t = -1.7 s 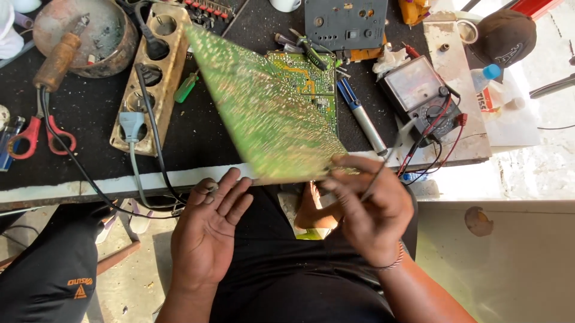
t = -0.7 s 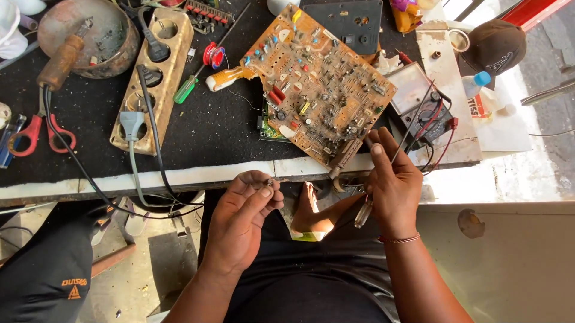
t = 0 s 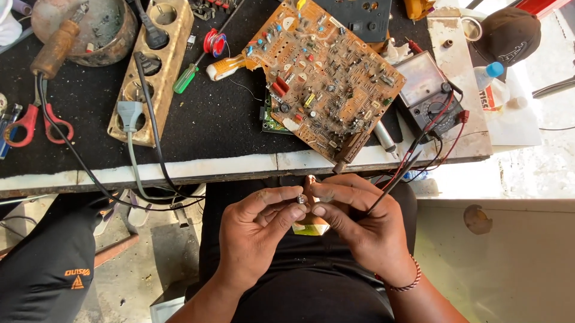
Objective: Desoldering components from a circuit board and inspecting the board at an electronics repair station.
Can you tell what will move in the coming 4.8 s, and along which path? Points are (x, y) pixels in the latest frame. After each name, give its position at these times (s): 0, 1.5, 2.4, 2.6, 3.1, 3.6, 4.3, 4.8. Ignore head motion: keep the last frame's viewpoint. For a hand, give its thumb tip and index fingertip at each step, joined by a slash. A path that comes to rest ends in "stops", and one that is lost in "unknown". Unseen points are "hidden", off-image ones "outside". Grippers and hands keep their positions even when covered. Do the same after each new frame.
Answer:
small electronic component: (302, 199) (304, 215) (303, 214) (302, 214) (293, 208) (280, 204) (285, 203) (290, 215)
thin screwdriver with clear handle: (388, 188) (386, 207) (383, 205) (384, 204) (328, 209) (323, 215) (322, 220) (328, 229)
left hand: (300, 212)/(300, 192) (300, 221)/(296, 208) (303, 222)/(298, 207) (300, 221)/(297, 206) (293, 216)/(289, 201) (279, 214)/(278, 198) (286, 214)/(283, 198) (291, 224)/(289, 210)
right hand: (316, 210)/(312, 189) (311, 225)/(308, 209) (312, 223)/(310, 204) (311, 224)/(311, 203) (329, 219)/(319, 185) (338, 229)/(320, 210) (336, 234)/(317, 215) (337, 239)/(318, 220)

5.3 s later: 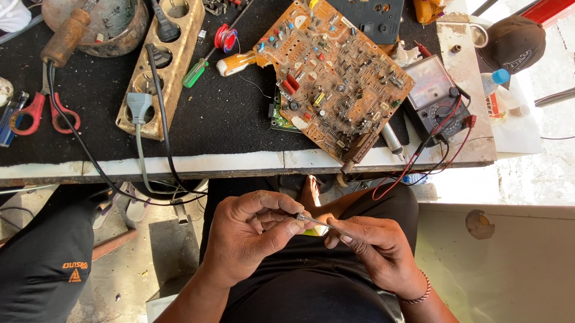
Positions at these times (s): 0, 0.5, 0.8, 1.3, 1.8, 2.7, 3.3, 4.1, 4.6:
small electronic component: (300, 216) (302, 222) (301, 223) (302, 206) (307, 204) (324, 219) (310, 179) hidden hidden
thin screwdriver with clear handle: (336, 229) (331, 230) (332, 230) (352, 202) (350, 201) (372, 232) (381, 206) (393, 206) (397, 203)
left hand: (300, 226)/(299, 213) (303, 232)/(300, 217) (302, 232)/(301, 218) (302, 217)/(304, 201) (303, 211)/(310, 198) (319, 224)/(326, 214) (305, 189)/(307, 177) outside (400, 23)/(425, 29)
right hand: (347, 238)/(329, 221) (348, 240)/(330, 224) (347, 239)/(330, 224) (363, 226)/(352, 200) (345, 227)/(335, 200) (329, 234)/(331, 225) (343, 222)/(340, 204) (356, 208)/(353, 197) (361, 206)/(354, 194)

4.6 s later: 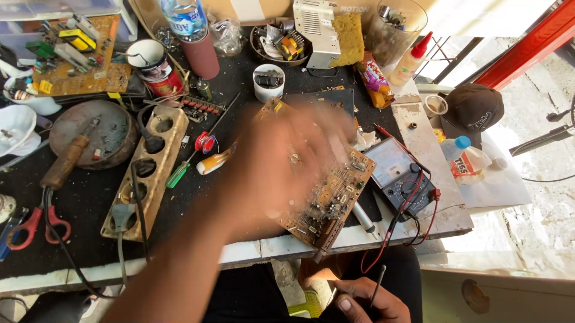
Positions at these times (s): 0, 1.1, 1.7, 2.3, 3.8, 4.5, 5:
large green and brown circuit board: (328, 193) (276, 204) (282, 200) (283, 191) (303, 177) (292, 157) (287, 154)
thin screwdriver with clear handle: (376, 289) (365, 236) (354, 250) (354, 234) (354, 240) (362, 232) (358, 235)
left hand: (327, 154)/(345, 161) (276, 290)/(285, 271) (263, 223)/(241, 193) (263, 221)/(247, 200) (262, 222)/(248, 202) (259, 236)/(249, 202) (251, 240)/(245, 206)
right hand: (341, 294)/(334, 280) (341, 244)/(345, 225) (334, 228)/(347, 215) (331, 232)/(345, 214) (321, 245)/(339, 202) (332, 247)/(350, 209) (329, 250)/(349, 206)

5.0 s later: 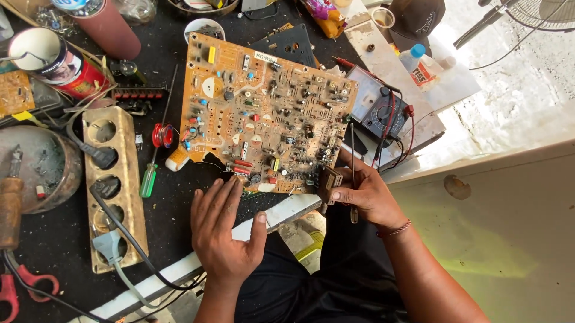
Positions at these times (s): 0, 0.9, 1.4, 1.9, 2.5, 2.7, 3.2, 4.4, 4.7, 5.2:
large green and brown circuit board: (268, 117) (356, 73) (300, 185) (257, 152) (281, 139) (280, 148) (275, 153) stops
thin screwdriver with clear handle: (353, 170) (428, 165) (393, 215) (402, 180) (379, 162) (372, 161) (371, 156) (323, 112) (358, 154) (358, 154)
left hand: (260, 214)/(240, 184) (321, 277)/(313, 245) (297, 237)/(281, 204) (239, 213)/(232, 187) (245, 188)/(242, 165) (252, 187)/(247, 169) (242, 196)/(217, 181) (229, 207)/(226, 197) (232, 206)/(221, 192) (239, 208)/(229, 195)
right hand: (332, 194)/(335, 147) (366, 189)/(402, 161) (379, 209)/(395, 184) (397, 178)/(407, 153) (346, 171)/(346, 156) (342, 167)/(341, 156) (346, 165)/(355, 141) (324, 109)/(311, 91) (345, 139)/(343, 132) (350, 155)/(355, 143)

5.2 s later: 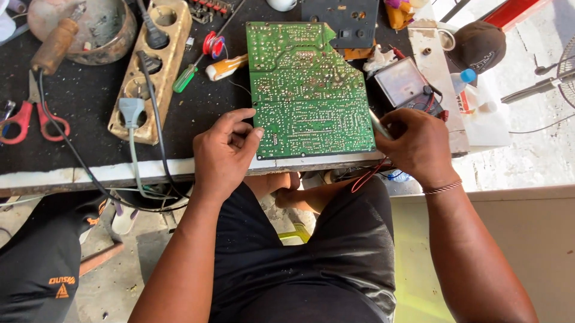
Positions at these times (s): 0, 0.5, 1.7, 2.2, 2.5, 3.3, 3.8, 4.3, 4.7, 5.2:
blue and silver desoldering pump: (380, 126) (455, 128) (358, 139) (377, 155) (321, 224) (236, 228) (161, 232) (156, 172) (181, 111) (223, 121)
wooden-handled soldering iron: (57, 43) (57, 43) (39, 34) (135, 126) (278, 182) (310, 168) (325, 181) (438, 153) (373, 151) (349, 159)
left hand: (256, 130)/(253, 113) (254, 132)/(253, 122) (40, 34)/(22, 24) (109, 214)/(128, 186) (255, 242)/(271, 229) (332, 221)/(335, 190) (137, 243)/(162, 232) (161, 152)/(164, 162) (179, 91)/(180, 95) (207, 94)/(237, 88)
right hand: (372, 131)/(380, 123) (473, 164)/(471, 154) (337, 174)/(330, 152) (341, 193)/(337, 185) (285, 239)/(279, 196) (297, 229)/(286, 188) (323, 276)/(294, 194) (447, 211)/(457, 182) (397, 169)/(383, 140) (368, 175)/(353, 152)

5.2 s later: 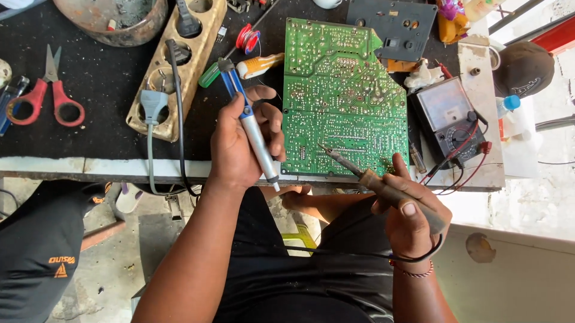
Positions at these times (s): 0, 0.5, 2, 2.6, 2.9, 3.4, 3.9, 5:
blue and silver desoldering pump: (249, 124) (250, 121) (258, 115) stops
wooden-handled soldering iron: (382, 186) (379, 184) (379, 190) (368, 189) stops
left hand: (238, 96)/(271, 92) (240, 95)/(263, 103) (248, 95)/(265, 97) (255, 104)/(265, 98) stops
right hand: (404, 208)/(387, 178) (405, 209)/(390, 179) (390, 209)/(385, 189) (375, 205)/(373, 184) (373, 207)/(373, 185) (372, 209)/(371, 187) (373, 206)/(370, 182) (377, 205)/(375, 192)

